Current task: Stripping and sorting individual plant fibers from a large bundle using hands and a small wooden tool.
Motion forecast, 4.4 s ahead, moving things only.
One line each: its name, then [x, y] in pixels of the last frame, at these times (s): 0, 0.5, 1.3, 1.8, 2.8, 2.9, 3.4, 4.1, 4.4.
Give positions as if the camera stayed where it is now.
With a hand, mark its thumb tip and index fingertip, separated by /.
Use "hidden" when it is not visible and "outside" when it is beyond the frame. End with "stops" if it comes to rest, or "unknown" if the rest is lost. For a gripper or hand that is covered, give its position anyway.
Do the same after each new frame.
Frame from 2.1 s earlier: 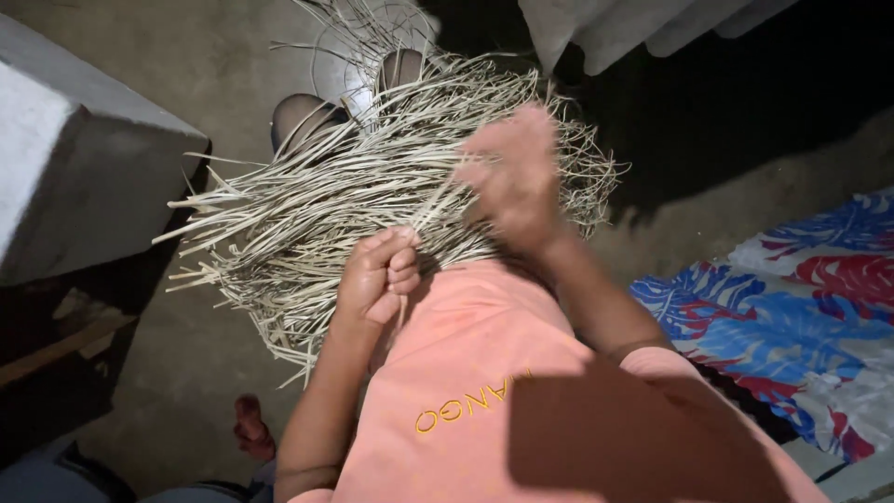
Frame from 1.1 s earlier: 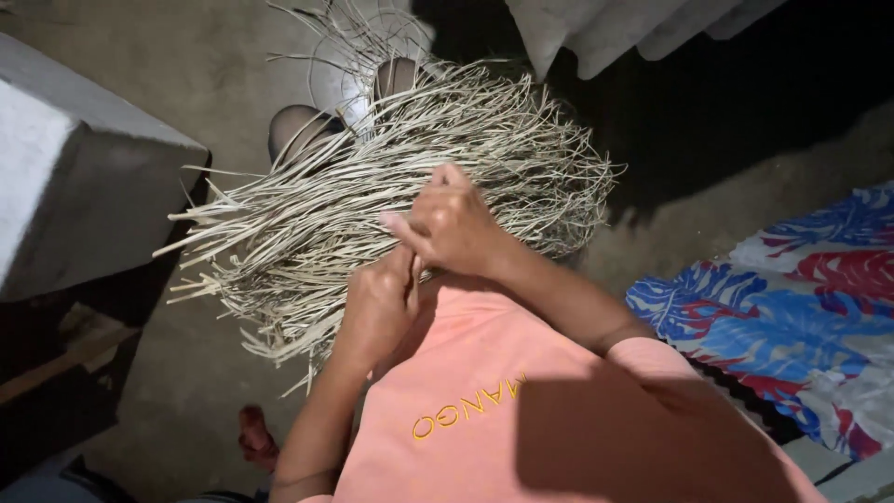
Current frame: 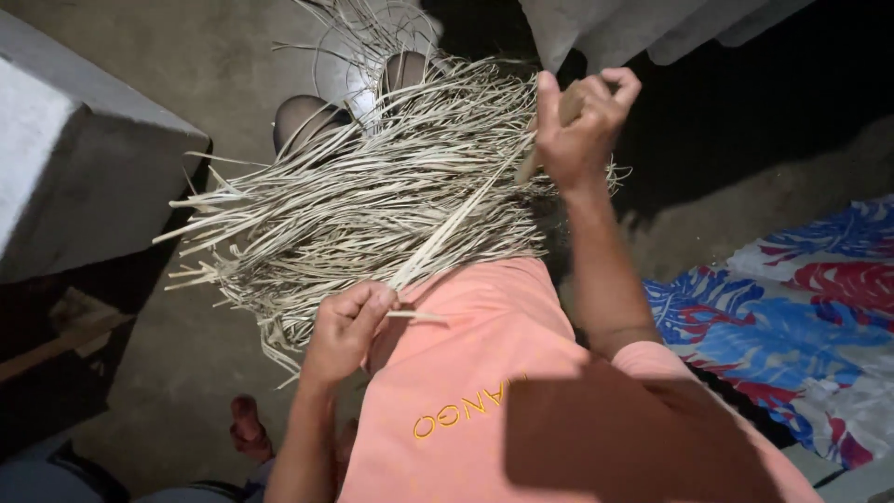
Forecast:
small flat wooden stick: [550, 131] [399, 243] [495, 196] [419, 235] [429, 176] [433, 180] [494, 143] [560, 155] [458, 241]
small bunch of pale fiber strips: [458, 218] [401, 277] [380, 207] [393, 237] [418, 215] [426, 213] [462, 213] [412, 194] [418, 228]
left hand: [392, 292]/[401, 307] [404, 273]/[402, 281] [353, 259]/[364, 270] [384, 257]/[387, 266] [420, 239]/[405, 210] [426, 222]/[428, 215] [445, 256]/[452, 260] [392, 234]/[405, 239] [412, 238]/[418, 242]
right hand: [535, 81]/[567, 90] [369, 239]/[372, 233] [467, 165]/[470, 177] [372, 209]/[365, 218] [405, 157]/[439, 187] [407, 162]/[439, 189] [473, 112]/[491, 155] [552, 144]/[526, 116] [418, 217]/[416, 225]

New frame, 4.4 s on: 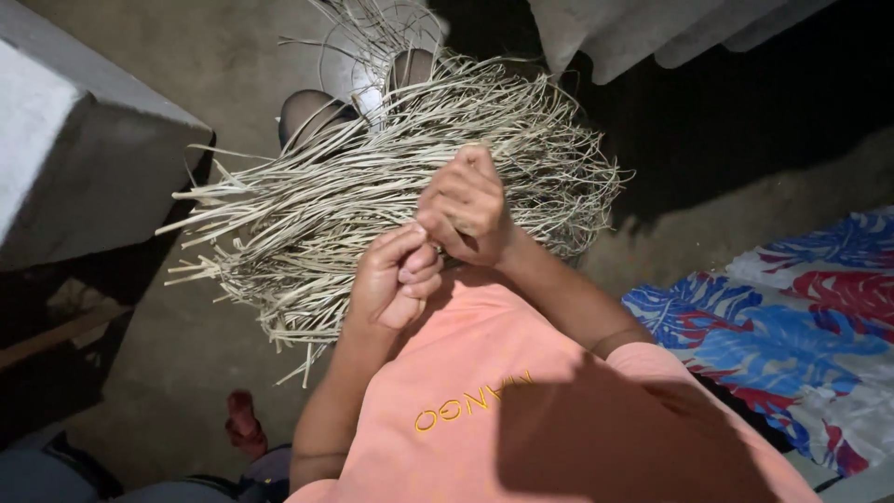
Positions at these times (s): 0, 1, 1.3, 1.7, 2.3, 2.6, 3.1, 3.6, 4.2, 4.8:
small flat wooden stick: [464, 238] [427, 220] [514, 123] [518, 151] [548, 127] [447, 224] [484, 151] [508, 137] [543, 118] [451, 208]
small bunch of pale fiber strips: [425, 224] [426, 243] [460, 217] [429, 193] [439, 214] [410, 232] [430, 229] [395, 202] [443, 197] [413, 209]
left hand: [418, 234]/[423, 238] [428, 247]/[428, 255] [420, 293]/[425, 297] [390, 248]/[403, 256] [359, 292]/[367, 302] [401, 252]/[398, 266] [391, 282]/[397, 304] [364, 248]/[377, 258] [358, 273]/[369, 280] [403, 231]/[411, 241]
right hand: [426, 211]/[422, 221] [399, 204]/[406, 203] [495, 70]/[495, 90] [498, 126]/[491, 110] [546, 67]/[548, 118] [407, 218]/[407, 195] [453, 104]/[457, 115] [433, 200]/[422, 197] [522, 63]/[537, 101] [417, 169]/[414, 182]

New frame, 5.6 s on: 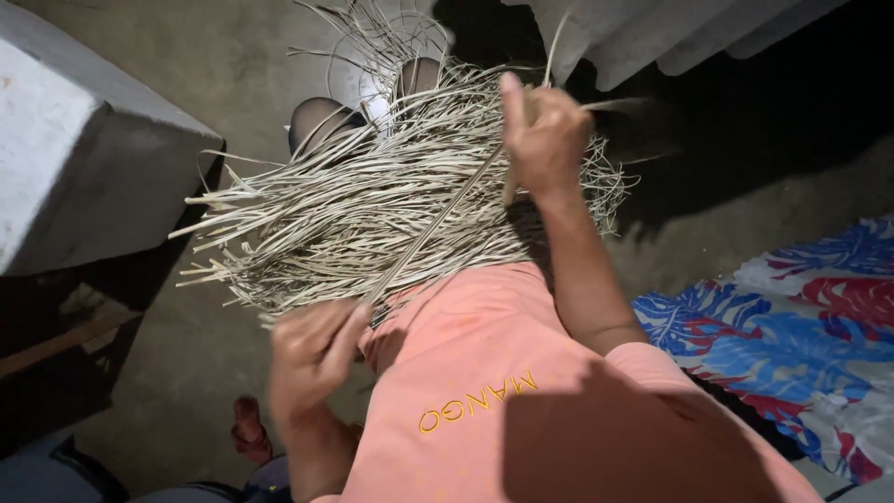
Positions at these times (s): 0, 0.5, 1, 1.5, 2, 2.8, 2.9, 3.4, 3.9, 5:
small flat wooden stick: [521, 147] [514, 129] [449, 184] [468, 185] [458, 196] [486, 151] [485, 151] [531, 130] [556, 117] [543, 157]
small bunch of pale fiber strips: [440, 224] [422, 195] [437, 216] [458, 212] [450, 219] [466, 213] [464, 216] [473, 217] [457, 204] [407, 192]
left hand: [364, 309]/[370, 304] [318, 236]/[317, 247] [426, 254]/[421, 237] [462, 225]/[456, 227] [453, 224]/[451, 240] [464, 254]/[466, 270] [461, 261]/[463, 278] [427, 308]/[435, 308] [360, 300]/[372, 314] [386, 239]/[405, 246]
right hand: [507, 82]/[513, 129] [495, 86]/[509, 142] [428, 162]/[458, 183] [438, 164]/[474, 192] [428, 173]/[463, 196] [451, 110]/[488, 154] [452, 108]/[486, 153] [516, 60]/[532, 112] [548, 45]/[554, 82] [518, 146]/[502, 174]

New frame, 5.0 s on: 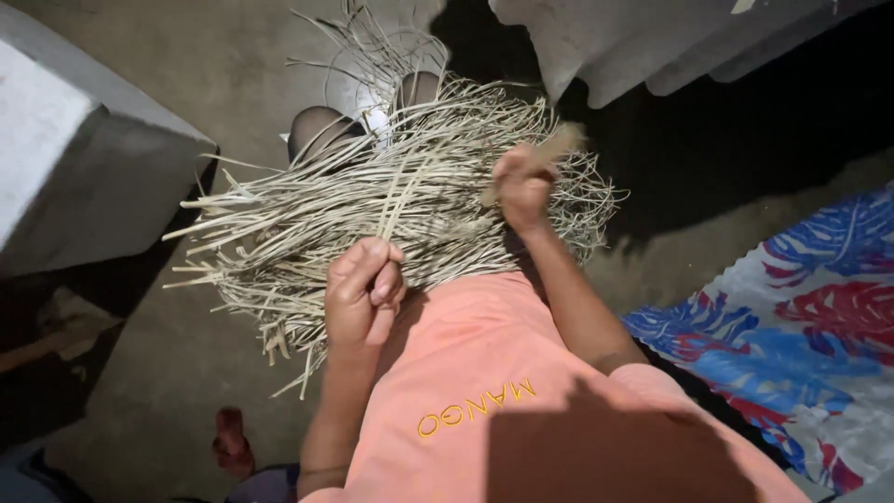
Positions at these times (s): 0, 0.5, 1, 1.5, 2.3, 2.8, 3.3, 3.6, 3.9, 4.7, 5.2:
small flat wooden stick: [532, 163] [441, 225] [555, 67] [415, 224] [578, 132] [523, 114] [476, 180] [449, 219] [556, 100] [470, 249] [559, 118]
small bunch of pale fiber strips: [400, 198] [419, 247] [457, 213] [419, 254] [414, 194] [459, 217] [434, 226] [440, 248] [472, 225] [420, 256] [428, 233]
left hand: [380, 245]/[398, 252] [404, 257]/[416, 265] [396, 313]/[409, 320] [421, 266]/[414, 270] [392, 245]/[404, 256] [420, 286]/[431, 297] [417, 265]/[420, 261] [439, 266]/[439, 271] [405, 330]/[417, 328] [404, 264]/[418, 277] [375, 307]/[393, 308]
right hand: [508, 153]/[492, 181] [402, 192]/[416, 210] [539, 43]/[550, 56] [394, 224]/[399, 224] [577, 124]/[527, 120] [499, 102]/[497, 119] [488, 178]/[498, 176] [418, 181]/[437, 220] [537, 80]/[536, 111] [407, 227]/[418, 235] [528, 106]/[552, 119]

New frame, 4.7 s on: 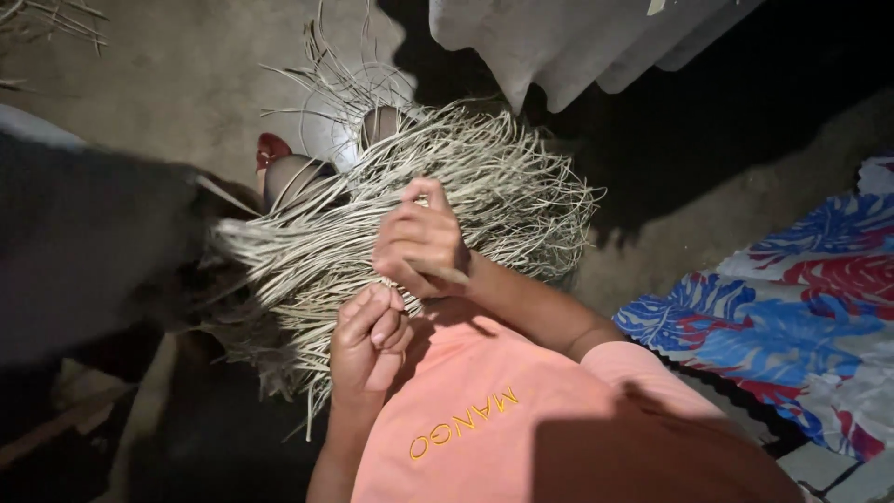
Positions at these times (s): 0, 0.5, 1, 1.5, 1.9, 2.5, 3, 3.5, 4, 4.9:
small flat wooden stick: [436, 271] [511, 132] [392, 234] [476, 157] [361, 249] [422, 173] [384, 219] [340, 278] [383, 226] [407, 203]
small bunch of pale fiber strips: [393, 282] [401, 258] [347, 276] [305, 291] [343, 272] [252, 320] [352, 262] [269, 251] [340, 230] [351, 210]
left hand: [381, 292]/[396, 302] [357, 336]/[376, 335] [347, 296]/[352, 284] [201, 400]/[204, 396] [331, 309]/[330, 303] [130, 434]/[137, 434] [344, 299]/[333, 295] [261, 237]/[252, 213] [332, 244]/[349, 240] [358, 249]/[373, 250]
right hand: [371, 259]/[386, 264] [482, 125]/[505, 135] [380, 261]/[372, 253] [445, 147]/[436, 152] [344, 274]/[348, 275] [392, 165]/[381, 161] [361, 223]/[356, 232] [344, 305]/[324, 261] [356, 232]/[350, 238] [391, 190]/[353, 187]

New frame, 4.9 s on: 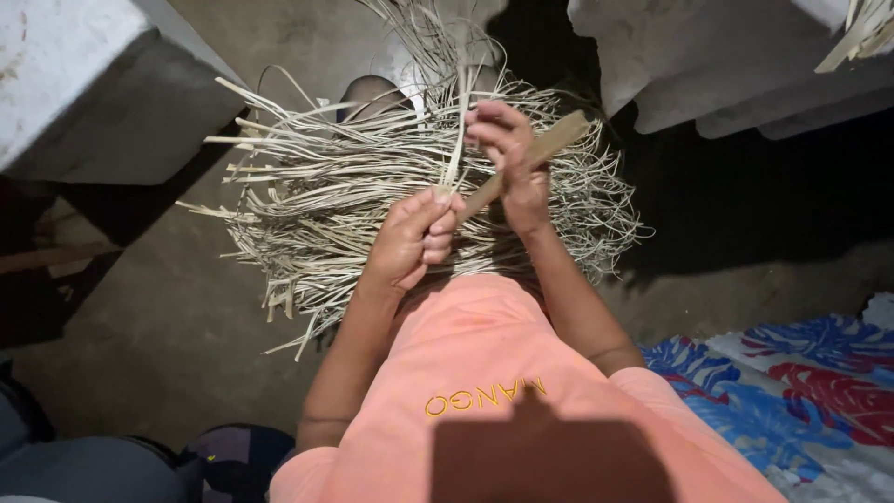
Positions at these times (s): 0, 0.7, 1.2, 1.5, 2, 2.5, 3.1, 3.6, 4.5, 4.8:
small flat wooden stick: [520, 166] [572, 129] [483, 153] [446, 160] [501, 86] [558, 85] [510, 118] [458, 149] [503, 94] [442, 133]
small bunch of pale fiber strips: [457, 151] [421, 119] [438, 160] [443, 137] [436, 180] [394, 187] [459, 175] [452, 181] [461, 207] [411, 224]
left hand: [442, 194]/[456, 200] [346, 182]/[360, 199] [409, 188]/[417, 200] [407, 197]/[413, 214] [388, 246]/[382, 274] [217, 306]/[221, 334] [387, 203]/[402, 231] [465, 196]/[444, 190] [424, 283]/[426, 301] [387, 276]/[369, 258]
right hand: [515, 146]/[469, 129] [554, 83]/[547, 28] [440, 144]/[410, 146] [401, 150]/[418, 188] [478, 61]/[472, 97] [545, 50]/[532, 90] [491, 90]/[505, 135] [459, 150]/[481, 159] [487, 81]/[509, 124] [443, 144]/[447, 149]

